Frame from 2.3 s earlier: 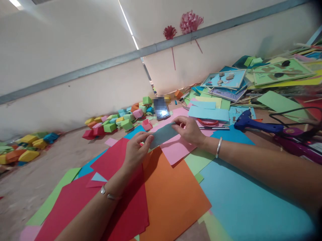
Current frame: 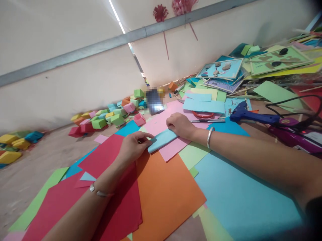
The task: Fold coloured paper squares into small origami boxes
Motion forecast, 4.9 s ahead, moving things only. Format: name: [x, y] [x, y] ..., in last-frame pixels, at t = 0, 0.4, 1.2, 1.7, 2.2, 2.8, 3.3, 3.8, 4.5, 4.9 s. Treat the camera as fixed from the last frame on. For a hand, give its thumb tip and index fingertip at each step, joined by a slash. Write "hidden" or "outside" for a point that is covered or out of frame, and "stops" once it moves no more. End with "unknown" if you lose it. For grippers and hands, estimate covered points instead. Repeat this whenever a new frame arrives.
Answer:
light blue origami paper square: [162, 141] [164, 139] [167, 137] [165, 139] [161, 140] [157, 132] [158, 132] [160, 132] [161, 136] [162, 139]
left hand: [152, 140]/[154, 138] [158, 139]/[160, 140] [166, 141]/[157, 140] [157, 151]/[159, 142] [145, 136]/[144, 140] [146, 131]/[144, 132] [146, 131]/[145, 132] [148, 133]/[148, 132] [150, 134]/[149, 133] [152, 138]/[156, 139]
right hand: [171, 125]/[169, 129] [172, 126]/[169, 130] [171, 126]/[169, 129] [171, 126]/[169, 129] [170, 124]/[168, 127] [166, 120]/[167, 124] [167, 120]/[168, 123] [167, 117]/[171, 122] [167, 121]/[168, 123] [169, 126]/[170, 126]

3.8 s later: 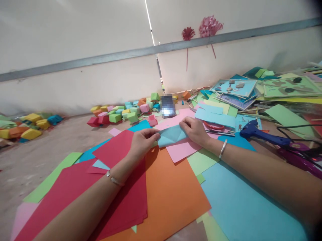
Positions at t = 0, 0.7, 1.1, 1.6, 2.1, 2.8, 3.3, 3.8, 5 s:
light blue origami paper square: [172, 135] [172, 139] [172, 142] [177, 142] [176, 142] [173, 142] [178, 139] [179, 138] [176, 140]
left hand: [162, 135]/[160, 134] [162, 135]/[161, 135] [163, 139]/[166, 141] [171, 142]/[174, 143] [174, 154]/[173, 143] [170, 152]/[176, 144] [171, 149]/[176, 140] [170, 149]/[177, 142] [169, 149]/[178, 135]
right hand: [181, 123]/[183, 128] [179, 126]/[179, 129] [180, 131]/[180, 131] [180, 128]/[179, 128] [180, 129]/[180, 129] [180, 130]/[180, 129] [183, 155]/[174, 147] unknown

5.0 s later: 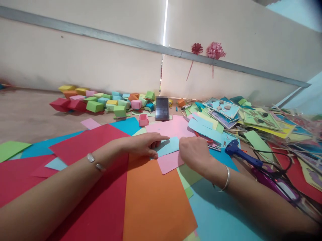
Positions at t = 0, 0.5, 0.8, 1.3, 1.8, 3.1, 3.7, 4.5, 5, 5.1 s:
light blue origami paper square: [168, 147] [161, 150] [162, 154] [165, 133] [152, 148] [161, 168] [162, 169] [164, 169] stops
left hand: [158, 156]/[170, 142] [158, 130]/[158, 134] [159, 130]/[157, 137] [160, 130]/[161, 132] [139, 136]/[148, 140] [142, 207]/[158, 204] [140, 204]/[151, 209] [157, 202]/[159, 203] [155, 204]/[159, 206] [154, 205]/[158, 207]
right hand: [186, 145]/[183, 148] [167, 149]/[169, 142] [170, 151]/[167, 144] [174, 134]/[175, 138] [167, 153]/[156, 153] [176, 181]/[181, 191] [178, 182]/[183, 190] [180, 183]/[181, 180] [176, 189]/[177, 193] [182, 191]/[184, 200]

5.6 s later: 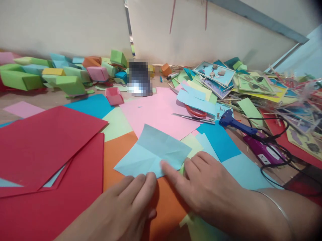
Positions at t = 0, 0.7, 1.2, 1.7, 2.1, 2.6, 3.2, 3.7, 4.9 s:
light blue origami paper square: [154, 153] [153, 155] [145, 140] [150, 141] [164, 152] [163, 148] [163, 149] [163, 148] [166, 147]
left hand: [144, 196]/[150, 209] [132, 208]/[146, 192] [151, 186]/[159, 170] [152, 183]/[156, 168] [153, 192]/[154, 174] [155, 191]/[156, 172] [147, 187]/[154, 175] [151, 183]/[159, 173] [161, 194]/[158, 178]
right hand: [178, 177]/[168, 167] [189, 178]/[189, 187] [180, 159]/[166, 152] [174, 143]/[165, 142] [175, 161]/[179, 163] [173, 156]/[179, 161] [174, 156]/[180, 162] [175, 156]/[182, 162] [191, 166]/[186, 174]

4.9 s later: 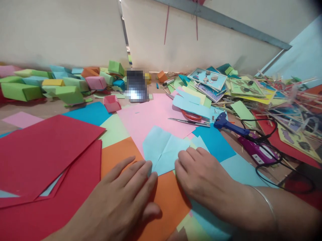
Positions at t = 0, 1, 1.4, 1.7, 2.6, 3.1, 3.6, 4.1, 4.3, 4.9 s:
light blue origami paper square: [163, 151] [151, 161] [158, 156] stops
left hand: [159, 197]/[156, 182] [122, 193]/[140, 189] [150, 201]/[154, 178] [149, 204]/[152, 191] [150, 198]/[152, 196] [147, 193]/[157, 193] unknown
right hand: [187, 169]/[183, 177] [172, 163]/[175, 173] [168, 162]/[176, 167] [167, 162]/[176, 165] [163, 164]/[174, 159] [164, 163]/[174, 159] [163, 163]/[175, 158] [166, 169]/[176, 155] [180, 156]/[187, 147] [172, 162]/[173, 150]

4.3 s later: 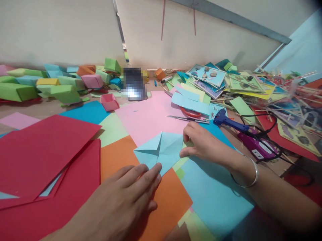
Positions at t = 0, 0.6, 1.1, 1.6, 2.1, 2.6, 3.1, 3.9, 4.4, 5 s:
light blue origami paper square: [159, 152] [158, 153] [156, 144] [151, 138] [158, 146] [159, 149] [159, 148] [157, 148] [158, 146] [157, 145]
left hand: [151, 191]/[161, 179] [160, 187]/[166, 175] [132, 177]/[153, 170] [147, 172]/[154, 159] [149, 179]/[155, 181] [144, 189]/[157, 182] [144, 194]/[157, 184] [141, 189]/[161, 179] [156, 179]/[162, 176] [160, 186]/[166, 166]
right hand: [180, 153]/[187, 144] [172, 160]/[172, 147] [176, 156]/[164, 142] [167, 157]/[160, 155] [165, 164]/[170, 165] [168, 155]/[175, 156] [166, 149]/[174, 153] [168, 147]/[174, 153] [166, 148]/[173, 153] [167, 148]/[172, 155]

